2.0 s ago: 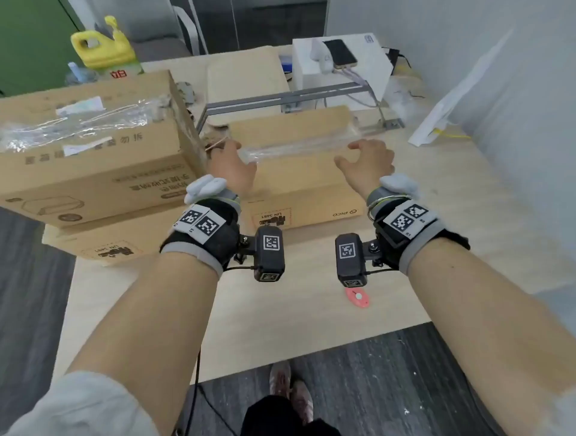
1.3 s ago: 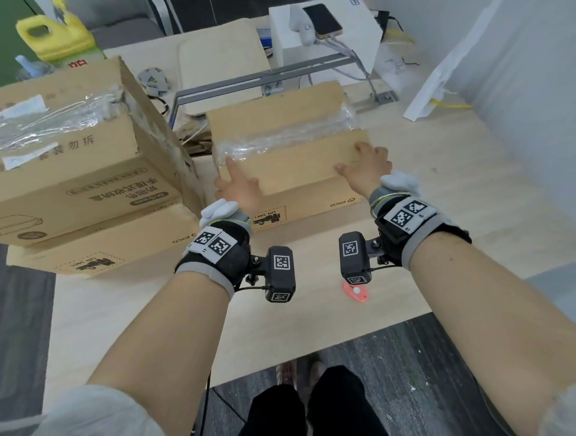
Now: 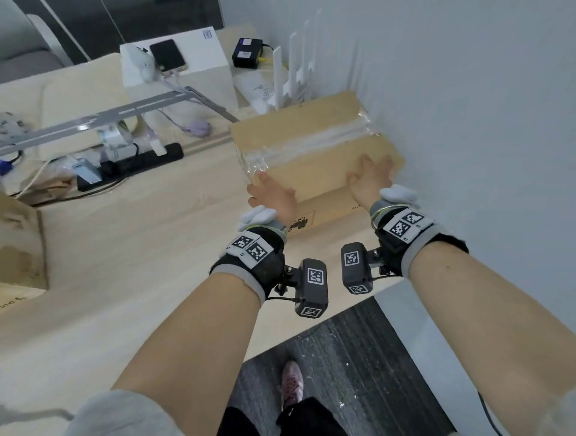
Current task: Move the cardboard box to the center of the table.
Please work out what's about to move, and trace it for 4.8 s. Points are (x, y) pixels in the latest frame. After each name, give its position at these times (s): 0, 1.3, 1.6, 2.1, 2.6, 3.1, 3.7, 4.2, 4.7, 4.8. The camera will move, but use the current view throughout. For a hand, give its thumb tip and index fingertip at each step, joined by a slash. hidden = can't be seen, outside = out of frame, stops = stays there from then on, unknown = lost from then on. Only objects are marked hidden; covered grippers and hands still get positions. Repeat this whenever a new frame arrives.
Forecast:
taped PICO cardboard box: (315, 157) (290, 165) stops
printed cardboard box with crinkled clear tape: outside outside outside outside outside outside (44, 356) (33, 364) (38, 382) (38, 382)
left hand: (289, 190)/(260, 175) (96, 184)/(96, 190) outside outside outside outside outside outside outside outside
right hand: (353, 174)/(361, 165) (162, 158)/(177, 134) outside outside outside outside (69, 390)/(58, 351) (56, 385)/(68, 352) outside outside

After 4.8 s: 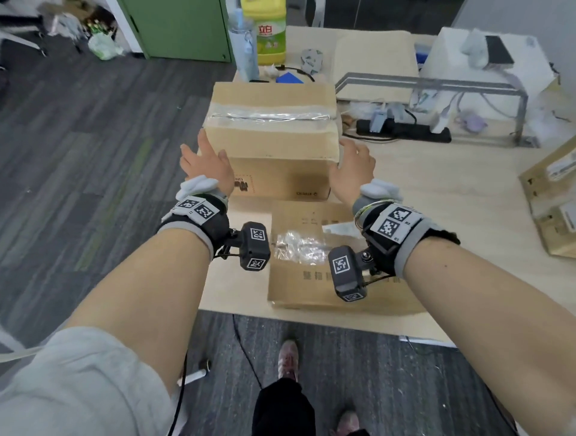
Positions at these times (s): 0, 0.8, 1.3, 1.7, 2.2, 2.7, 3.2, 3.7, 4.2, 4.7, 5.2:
printed cardboard box with crinkled clear tape: (326, 256) (326, 256) (326, 256) (326, 256) (326, 256) (326, 256) (326, 256) (326, 256) (326, 256) (326, 256) (341, 252)
taped PICO cardboard box: (274, 139) (280, 141) (331, 97) (463, 89) outside outside outside outside outside stops
left hand: (219, 151)/(200, 131) (229, 143)/(216, 135) (269, 96)/(254, 84) (430, 82)/(402, 74) outside outside outside outside outside (469, 186)/(468, 148) (344, 228)/(305, 213)
right hand: (335, 161)/(341, 139) (330, 148)/(341, 135) (400, 115)/(415, 100) outside outside outside outside outside outside outside (384, 231)/(382, 205)

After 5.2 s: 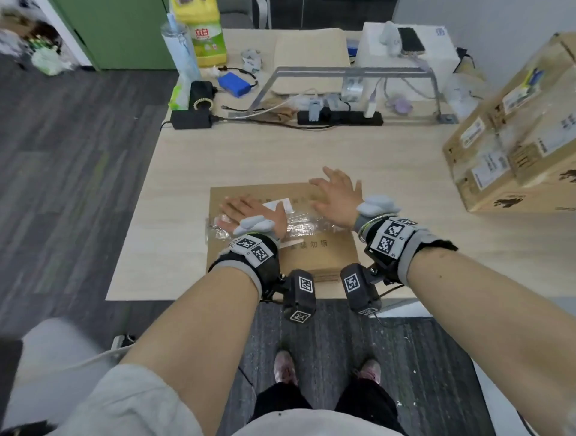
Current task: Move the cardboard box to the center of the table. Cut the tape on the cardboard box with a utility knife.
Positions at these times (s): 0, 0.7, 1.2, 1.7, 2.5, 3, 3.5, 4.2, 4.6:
printed cardboard box with crinkled clear tape: (284, 229) (300, 204) (307, 197) (304, 193) (297, 182) (293, 186) (308, 193) stops
small pink utility knife: (384, 262) (384, 262) (384, 262) (386, 263) (336, 129) (297, 129) (289, 126) (294, 137) (293, 136)
left hand: (279, 204)/(243, 195) (318, 185)/(295, 162) (323, 179)/(285, 164) (318, 179)/(281, 156) (307, 172)/(280, 144) (273, 143)/(258, 132) (284, 147)/(265, 140) (273, 141)/(262, 141) (273, 151)/(272, 144)
right hand: (312, 202)/(310, 180) (327, 209)/(339, 182) (387, 201)/(393, 197) (374, 258)/(384, 256) (333, 132)/(331, 130) (295, 126)/(293, 131) (280, 124)/(282, 133) (289, 134)/(286, 144) (286, 135)/(288, 138)

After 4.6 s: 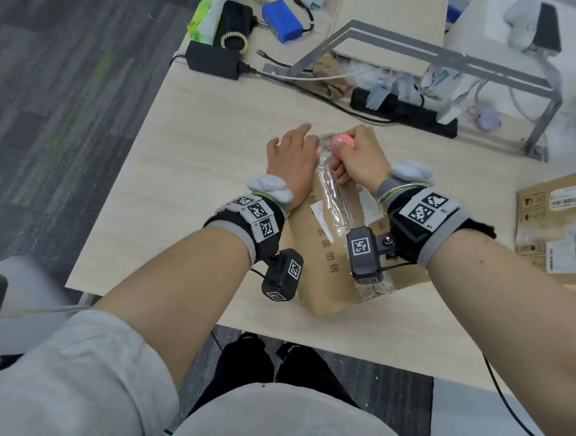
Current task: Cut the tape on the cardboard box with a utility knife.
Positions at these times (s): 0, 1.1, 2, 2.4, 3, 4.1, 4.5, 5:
small pink utility knife: (343, 142) (328, 142) (335, 158) (335, 162) (340, 174) (332, 141) (327, 139) (330, 146)
left hand: (310, 156)/(312, 143) (321, 169)/(315, 144) (320, 166)/(314, 144) (320, 168)/(314, 147) (320, 169)/(314, 146) (320, 164)/(317, 153) (320, 167)/(315, 155) (316, 167)/(313, 161)
right hand: (335, 141)/(337, 144) (326, 139)/(334, 134) (328, 157)/(335, 153) (329, 160)/(339, 159) (337, 174)/(344, 170) (331, 135)/(341, 135) (325, 137)/(338, 132) (329, 150)/(336, 146)

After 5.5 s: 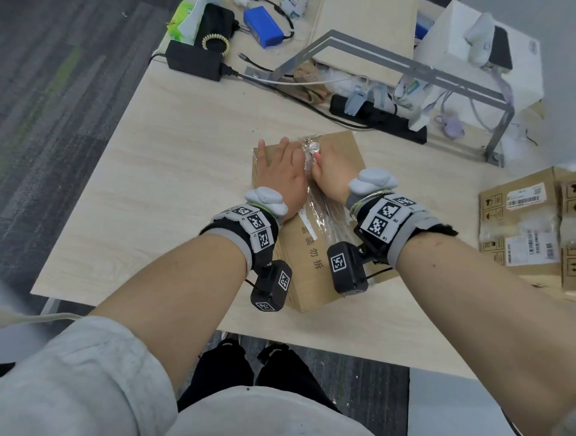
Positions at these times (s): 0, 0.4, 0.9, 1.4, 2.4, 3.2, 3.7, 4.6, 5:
small pink utility knife: (317, 157) (321, 166) (323, 176) (331, 169) (311, 144) (320, 166) (324, 179) (328, 187) (329, 192)
left hand: (300, 166)/(297, 156) (299, 167)/(297, 154) (299, 167)/(298, 148) (298, 171)/(297, 156) (301, 168)/(298, 159) (302, 168)/(298, 152) (301, 168)/(298, 156) (315, 186)/(314, 160) (314, 186)/(313, 160)
right hand: (313, 159)/(319, 155) (315, 168)/(322, 167) (322, 177)/(327, 174) (327, 169)/(335, 175) (308, 143)/(317, 143) (313, 164)/(320, 168) (321, 180)/(325, 183) (324, 183)/(332, 182) (322, 192)/(331, 188)

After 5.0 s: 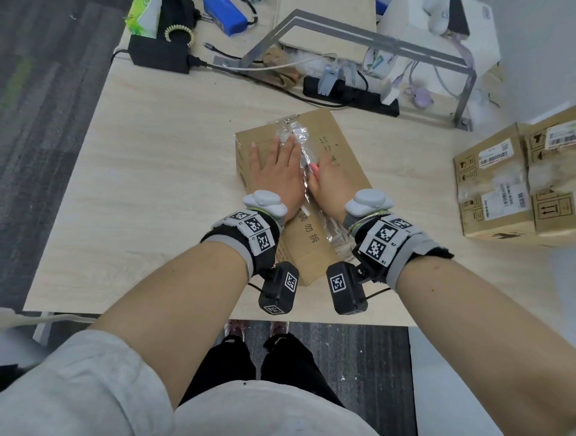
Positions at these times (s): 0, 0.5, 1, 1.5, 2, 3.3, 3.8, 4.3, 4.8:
small pink utility knife: (314, 169) (315, 171) (316, 178) (317, 182) (319, 183) (329, 199) (331, 202) (330, 207) (336, 216)
left hand: (300, 164)/(295, 139) (304, 177)/(305, 152) (302, 179)/(303, 153) (305, 178)/(303, 153) (306, 179)/(303, 161) (311, 197)/(303, 176) (320, 208)/(315, 184) (321, 212)/(312, 190) (319, 215)/(312, 192)
right hand: (308, 169)/(315, 165) (317, 173)/(324, 162) (317, 179)/(323, 176) (318, 183)/(324, 181) (319, 184)/(325, 181) (326, 202)/(337, 197) (328, 203)/(337, 202) (333, 210)/(338, 207) (336, 215)/(343, 211)

